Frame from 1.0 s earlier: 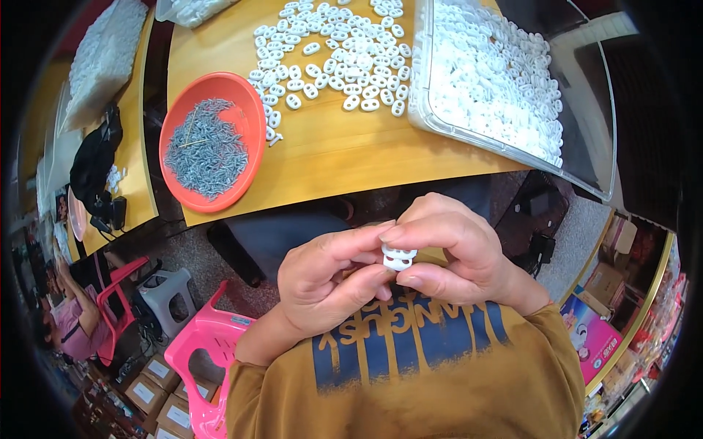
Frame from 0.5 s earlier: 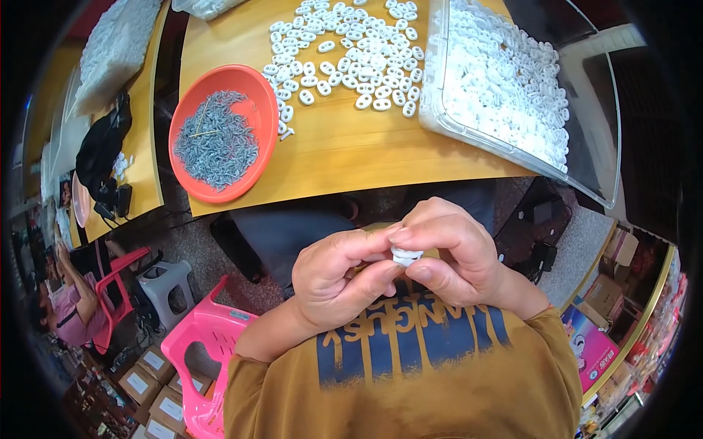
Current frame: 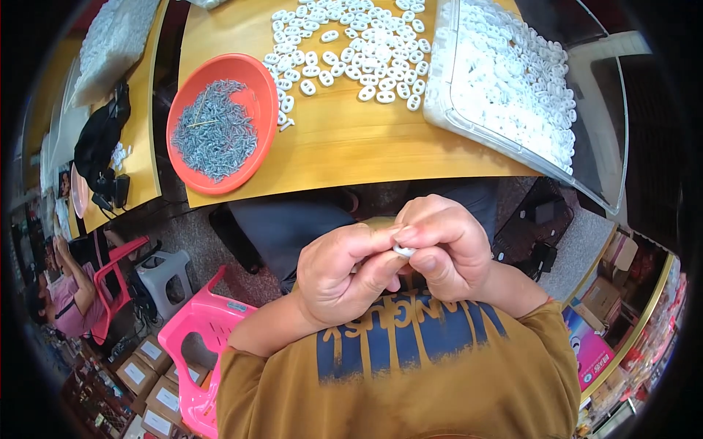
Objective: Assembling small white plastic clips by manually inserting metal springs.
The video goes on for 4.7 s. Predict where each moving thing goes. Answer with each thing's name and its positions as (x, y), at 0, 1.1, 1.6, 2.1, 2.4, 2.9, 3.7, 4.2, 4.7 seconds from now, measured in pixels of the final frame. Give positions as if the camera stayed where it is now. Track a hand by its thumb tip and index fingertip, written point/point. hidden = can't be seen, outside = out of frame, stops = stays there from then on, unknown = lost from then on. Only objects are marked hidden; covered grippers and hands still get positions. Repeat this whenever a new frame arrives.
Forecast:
white plastic two-hole clip: (403, 250) (298, 176) outside hidden hidden hidden hidden hidden hidden
left hand: (397, 257)/(399, 233) (292, 179)/(289, 170) outside (313, 35)/(314, 27) (329, 46)/(329, 42) (336, 84)/(344, 75) (343, 61)/(344, 56) (342, 62)/(342, 58) (306, 181)/(316, 186)
right hand: (414, 262)/(401, 235) (390, 168)/(383, 149) (389, 169)/(382, 152) (388, 178)/(381, 157) (383, 172)/(381, 156) (383, 171)/(384, 166) (387, 187)/(376, 162) (387, 178)/(377, 159) (332, 202)/(314, 174)

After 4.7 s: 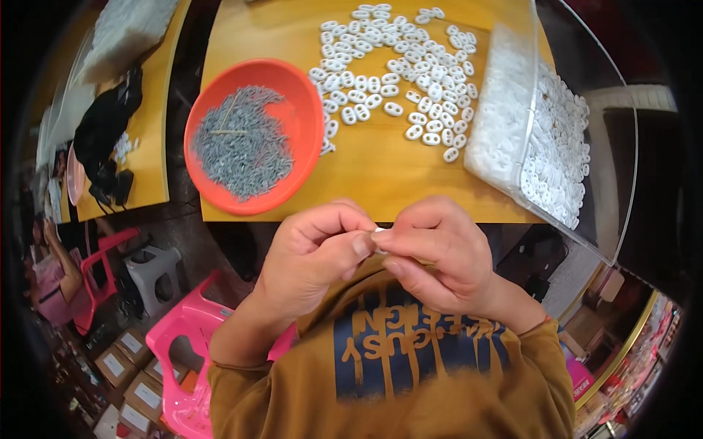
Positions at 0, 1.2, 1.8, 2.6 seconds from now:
white plastic clip shell: (379, 234) (299, 239) (274, 242) (304, 284)
left hand: (366, 232)/(374, 238) (299, 246)/(295, 237) (274, 249)/(271, 240) (302, 291)/(297, 266)
right hand: (391, 257)/(385, 233) (305, 110)/(300, 104) (302, 107)/(303, 102) (334, 281)/(338, 254)

